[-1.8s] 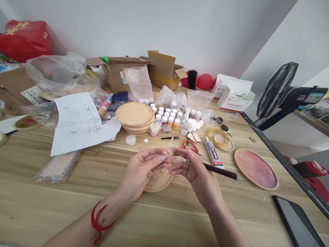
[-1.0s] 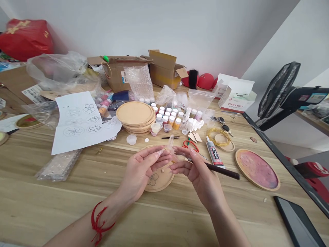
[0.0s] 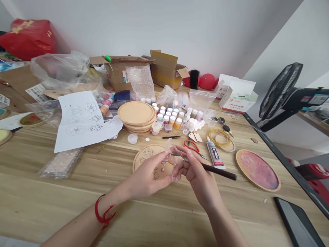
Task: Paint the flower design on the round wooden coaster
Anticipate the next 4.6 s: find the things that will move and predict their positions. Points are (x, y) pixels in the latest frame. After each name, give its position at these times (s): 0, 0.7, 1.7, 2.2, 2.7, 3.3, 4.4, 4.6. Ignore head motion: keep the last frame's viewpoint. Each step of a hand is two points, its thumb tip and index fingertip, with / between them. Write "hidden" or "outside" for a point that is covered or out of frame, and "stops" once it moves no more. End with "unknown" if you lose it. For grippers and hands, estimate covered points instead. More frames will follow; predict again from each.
small clear paint pot with hinged lid: (173, 158) (171, 161) (164, 159) (163, 159) (162, 159) (165, 162) (169, 163) (186, 152)
palette knife with dark handle: (208, 167) (200, 170) (199, 163) (201, 165) (193, 165) (191, 167) (195, 164) (213, 158)
left hand: (175, 179)/(179, 149) (170, 153)/(177, 152) (164, 145)/(172, 153) (162, 145)/(171, 152) (161, 145)/(170, 152) (164, 151)/(171, 149) (169, 154)/(172, 146) (171, 161)/(171, 145)
right hand: (187, 151)/(175, 147) (180, 155)/(182, 142) (191, 163)/(192, 159) (194, 167)/(191, 162) (183, 166)/(182, 162) (176, 161)/(170, 151) (180, 157)/(169, 154) (194, 150)/(184, 147)

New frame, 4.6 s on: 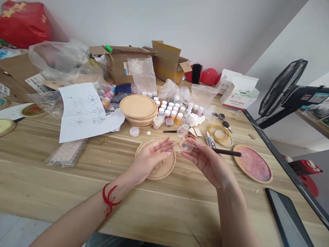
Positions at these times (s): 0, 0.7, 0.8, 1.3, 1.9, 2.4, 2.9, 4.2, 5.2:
small clear paint pot with hinged lid: (187, 145) (186, 145) (179, 147) (179, 147) (177, 145) (177, 145) (177, 145) (179, 146) (181, 146)
palette knife with dark handle: (212, 150) (210, 147) (204, 148) (203, 148) (201, 148) (203, 149) (202, 149) (201, 149) (205, 148)
right hand: (194, 142)/(185, 140) (192, 141)/(184, 141) (191, 142)/(183, 142) (188, 142)/(180, 142) (185, 142)/(177, 141) (187, 142)/(180, 141) stops

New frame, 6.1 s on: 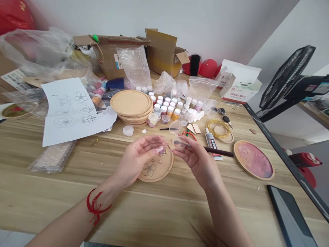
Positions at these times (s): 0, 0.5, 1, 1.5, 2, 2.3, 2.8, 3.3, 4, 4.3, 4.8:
small clear paint pot with hinged lid: (179, 143) (165, 151) (161, 151) (159, 150) (157, 146) (158, 147) (156, 149) (151, 138) (152, 136) stops
palette knife with dark handle: (205, 148) (191, 153) (185, 152) (187, 152) (190, 154) (183, 160) (178, 159) (172, 150) (173, 140) (168, 141) (169, 142)
left hand: (163, 149)/(161, 139) (168, 159)/(167, 141) (168, 157)/(166, 143) (167, 156)/(165, 143) (166, 153)/(161, 138) (168, 154)/(163, 141) (165, 153)/(158, 144) (157, 143)/(155, 130) (159, 141)/(158, 127) (157, 139)/(159, 128) (156, 139)/(158, 130)
right hand: (189, 139)/(180, 137) (176, 145)/(166, 142) (173, 148)/(177, 141) (181, 149)/(179, 152) (182, 153)/(177, 155) (177, 157)/(171, 162) (169, 159)/(163, 157) (169, 153)/(167, 147) (176, 137)/(175, 143) (169, 142)/(166, 141) (169, 143)/(165, 141)

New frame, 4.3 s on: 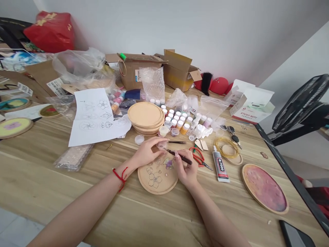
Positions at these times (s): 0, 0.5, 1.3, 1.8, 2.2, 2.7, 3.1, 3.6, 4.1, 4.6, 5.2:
right hand: (177, 156)/(175, 155) (177, 157)/(174, 155) (179, 156)/(176, 157) (177, 160)/(174, 163) (176, 161)/(172, 164) (174, 160)/(172, 162) (173, 159)/(171, 163) (171, 160)/(168, 160) (172, 157)/(169, 156) stops

